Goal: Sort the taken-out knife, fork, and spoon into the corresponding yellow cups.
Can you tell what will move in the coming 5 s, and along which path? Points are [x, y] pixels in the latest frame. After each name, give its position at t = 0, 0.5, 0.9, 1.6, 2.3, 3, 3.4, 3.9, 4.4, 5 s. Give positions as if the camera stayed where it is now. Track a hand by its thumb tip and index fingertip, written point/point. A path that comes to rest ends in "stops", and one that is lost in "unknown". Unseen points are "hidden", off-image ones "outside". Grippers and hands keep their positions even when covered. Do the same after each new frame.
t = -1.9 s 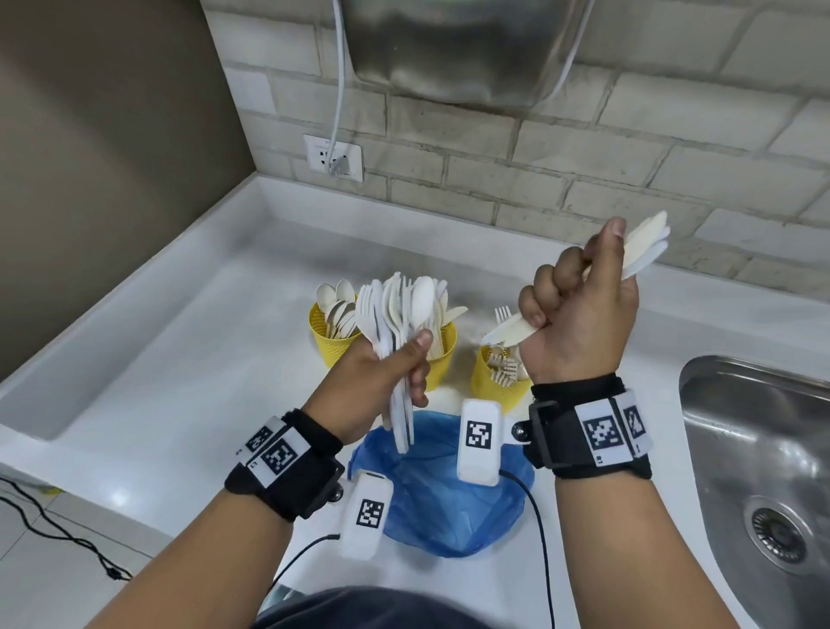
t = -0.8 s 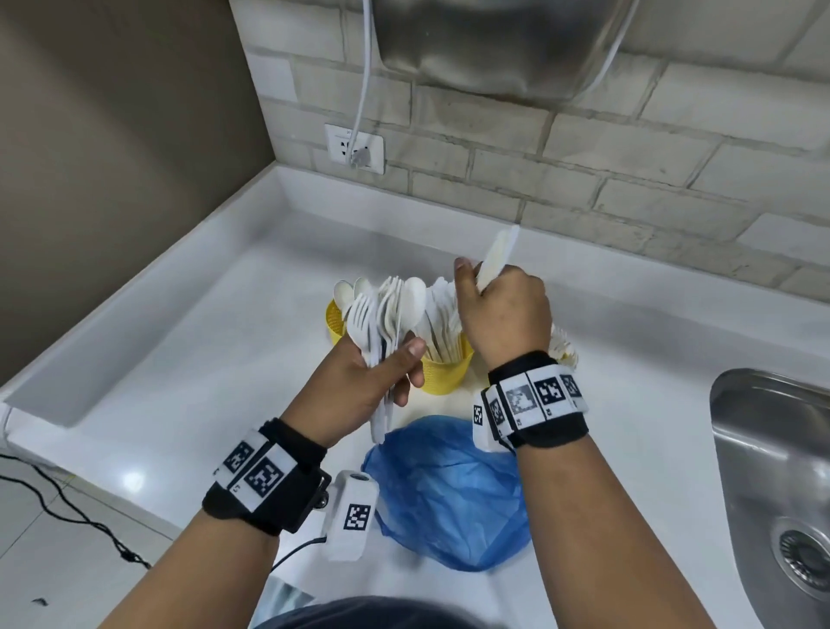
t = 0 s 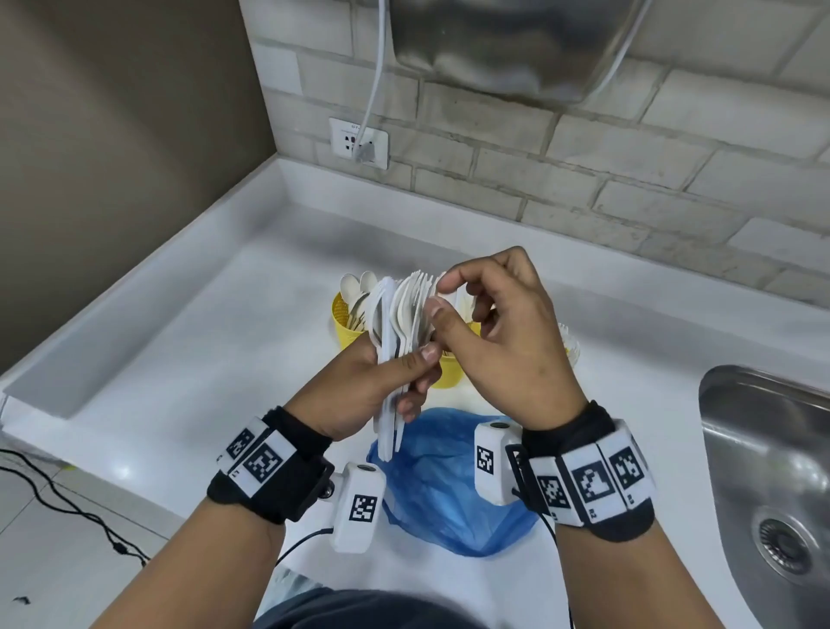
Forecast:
bundle of white plastic cutlery: [394, 348] [377, 385] [370, 403] [370, 401] [345, 342] [317, 335] [318, 326] [323, 319] [322, 318] [342, 316]
bunch of white plastic forks: hidden hidden hidden [461, 332] [410, 298] [426, 266] [461, 254] [432, 272] [429, 277] [438, 261]
left hand: [434, 345]/[436, 362] [423, 389]/[427, 404] [418, 410]/[429, 408] [415, 407]/[423, 400] [387, 350]/[407, 316] [356, 347]/[374, 341] [348, 312]/[372, 333] [352, 304]/[371, 324] [350, 301]/[358, 335] [370, 312]/[353, 345]
right hand: [434, 303]/[439, 288] [419, 320]/[422, 306] [419, 340]/[418, 331] [468, 313]/[461, 324] [362, 305]/[372, 313] [374, 275]/[379, 264] [425, 234]/[427, 235] [390, 254]/[386, 245] [418, 237]/[409, 234] [453, 229]/[419, 232]

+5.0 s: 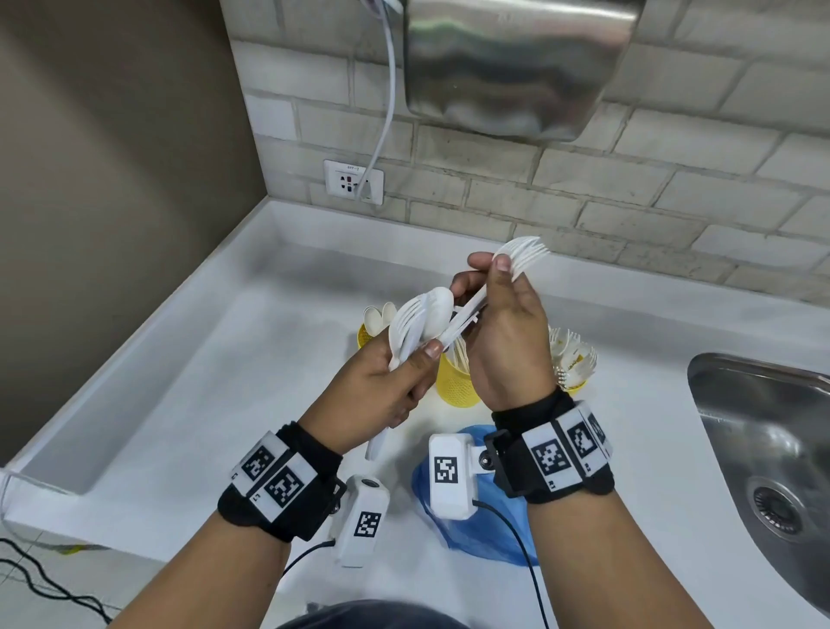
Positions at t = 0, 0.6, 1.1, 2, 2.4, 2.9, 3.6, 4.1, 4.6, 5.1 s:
bundle of white plastic cutlery: [407, 348] [397, 323] [401, 324] [415, 337] [414, 335] [418, 322] [419, 337] [422, 333] [414, 333] [421, 338]
bunch of white plastic forks: [490, 288] [481, 319] [487, 319] [575, 313] [605, 306] [475, 336] [494, 333] [580, 321] [588, 306] [517, 312]
left hand: [434, 341]/[421, 374] [397, 339]/[389, 314] [406, 338]/[388, 320] [430, 347]/[410, 333] [429, 345]/[410, 330] [418, 344]/[405, 326] [429, 353]/[421, 320] [425, 350]/[420, 320] [428, 338]/[414, 331] [429, 350]/[421, 324]
right hand: [502, 259]/[471, 263] [433, 324]/[442, 327] [457, 310]/[451, 320] [546, 270]/[517, 294] [606, 254]/[596, 300] [421, 340]/[421, 341] [436, 323]/[442, 330] [554, 289]/[536, 299] [529, 275]/[553, 279] [460, 310]/[460, 311]

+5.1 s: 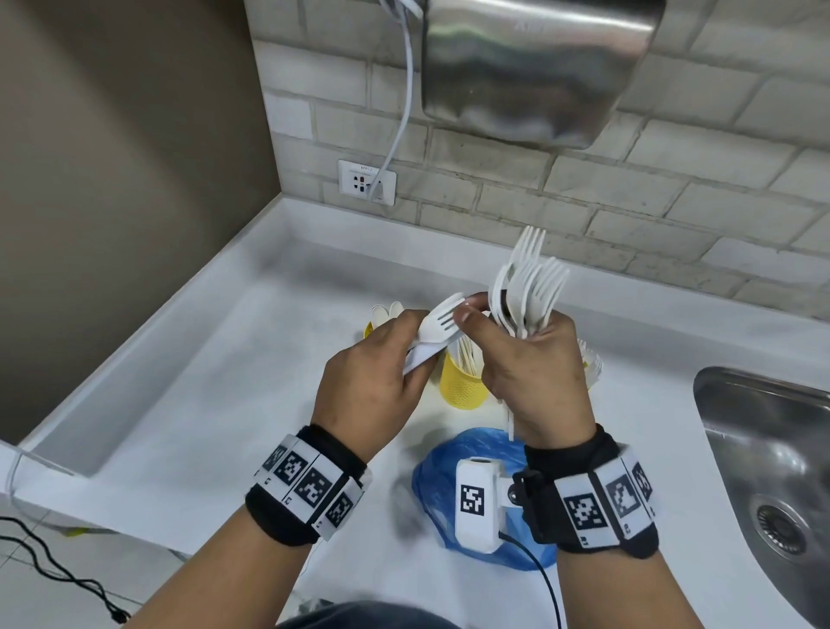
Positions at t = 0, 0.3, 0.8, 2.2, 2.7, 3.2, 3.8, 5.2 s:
bundle of white plastic cutlery: [428, 337] [432, 336] [438, 345] [390, 383] [376, 378] [392, 391] [442, 386] [489, 393]
bunch of white plastic forks: [524, 314] [531, 313] [594, 330] [456, 315] [524, 343] [694, 378] [642, 381] [579, 357]
white plastic spoon: hidden hidden hidden [409, 339] [393, 341] [419, 354] [465, 352] [505, 356]
left hand: [435, 349]/[428, 323] [438, 350]/[427, 324] [452, 358]/[443, 336] [420, 351]/[446, 368] [402, 342]/[426, 359] [421, 359]/[438, 385] [468, 362]/[482, 387] [509, 368]/[523, 392]
right hand: [467, 311]/[467, 311] [474, 307]/[484, 322] [575, 281]/[551, 279] [421, 307]/[423, 314] [481, 332]/[469, 343] [654, 341]/[657, 362] [611, 352]/[616, 365] [558, 342]/[570, 355]

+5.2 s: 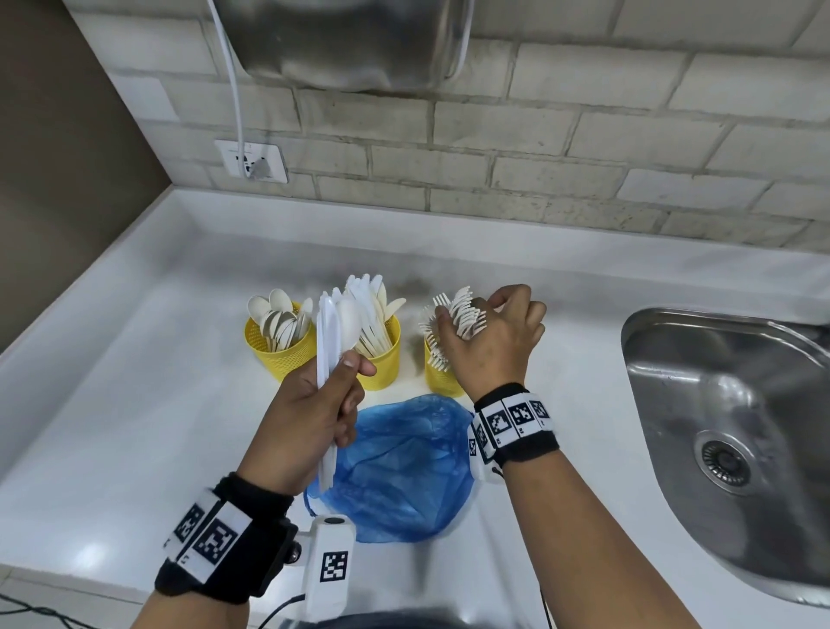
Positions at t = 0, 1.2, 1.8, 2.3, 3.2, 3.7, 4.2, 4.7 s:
bundle of white plastic cutlery: [329, 383] [346, 375] [354, 376] [338, 382] [260, 396] [222, 396] [228, 364] [232, 361]
bunch of white plastic forks: [462, 324] [439, 313] hidden hidden [428, 332] stops
white plastic spoon: [346, 340] [368, 331] [383, 331] [393, 346] [340, 351] [301, 355] [293, 342] [285, 350]
left hand: [350, 352]/[372, 376] [370, 343]/[394, 365] [381, 350]/[392, 397] [361, 360]/[390, 374] [281, 370]/[305, 402] [237, 357]/[258, 401] [229, 348]/[259, 350] [223, 347]/[259, 356]
right hand: [439, 311]/[459, 323] [431, 315]/[457, 284] [383, 321]/[384, 330] [407, 310]/[426, 329] [290, 330]/[309, 349] [254, 323]/[273, 354] [261, 313]/[250, 341] [245, 322]/[239, 351]

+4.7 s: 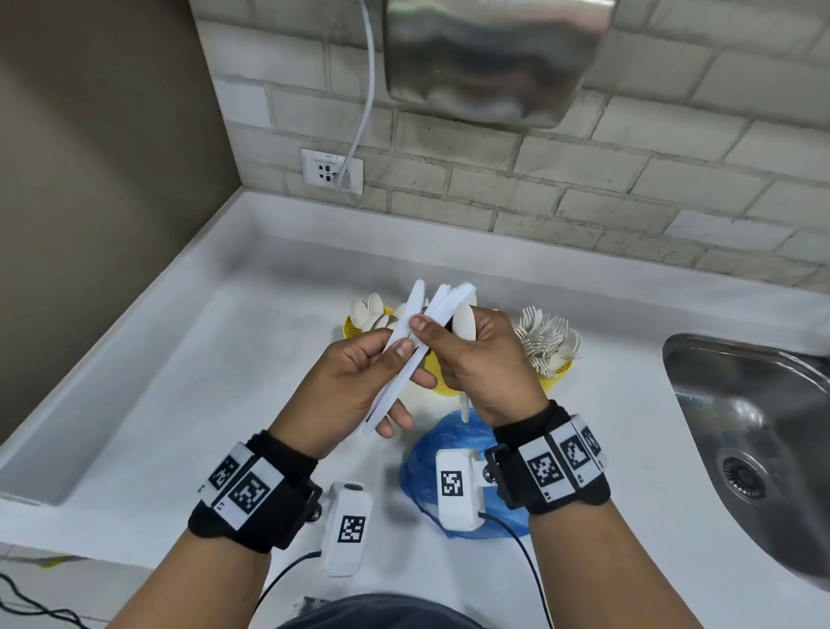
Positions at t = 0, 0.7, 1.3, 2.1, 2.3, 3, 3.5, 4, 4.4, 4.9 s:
bundle of white plastic cutlery: [410, 353] [454, 325] [502, 311] hidden hidden hidden hidden hidden hidden hidden
white plastic spoon: [464, 345] [508, 328] [540, 307] [492, 334] [470, 363] [464, 332] [363, 303] [356, 305] hidden hidden
left hand: [407, 339]/[428, 351] [422, 344]/[440, 345] [464, 388]/[469, 369] [427, 363]/[432, 355] [377, 361]/[386, 351] [423, 360]/[420, 338] [359, 299]/[353, 291] [346, 299]/[359, 269] [363, 320]/[352, 278] [378, 351]/[349, 289]
right hand: [418, 319]/[426, 344] [463, 293]/[455, 308] [511, 279]/[552, 314] [474, 335]/[488, 336] [462, 362]/[467, 364] [468, 328]/[444, 325] [410, 332]/[403, 302] [391, 363]/[388, 328] [395, 362]/[390, 329] [408, 385]/[398, 369]

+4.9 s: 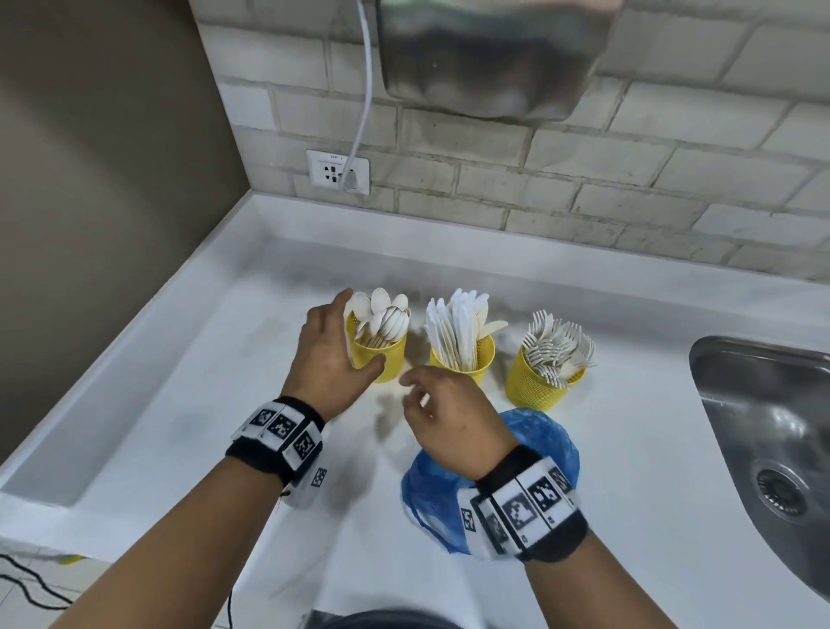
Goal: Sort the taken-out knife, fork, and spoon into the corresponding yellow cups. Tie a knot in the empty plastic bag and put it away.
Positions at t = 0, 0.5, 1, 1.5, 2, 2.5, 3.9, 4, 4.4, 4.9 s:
blue plastic bag: [482, 482] [515, 494] [542, 528] outside outside hidden hidden hidden hidden hidden
left hand: [379, 358]/[349, 294] [447, 484]/[444, 454] [468, 472]/[496, 448] [508, 508]/[532, 508] [676, 590]/[636, 573] [616, 460]/[626, 438] [580, 479]/[611, 486] [554, 473]/[590, 487] [648, 587]/[674, 600] [595, 522]/[636, 538]
right hand: [406, 396]/[397, 379] [460, 500]/[473, 459] [504, 486]/[500, 430] [511, 545]/[536, 447] [611, 527]/[591, 502] [602, 589]/[581, 585] [618, 608]/[620, 626] [653, 627]/outside [728, 487]/[709, 504] [613, 581]/[601, 586]

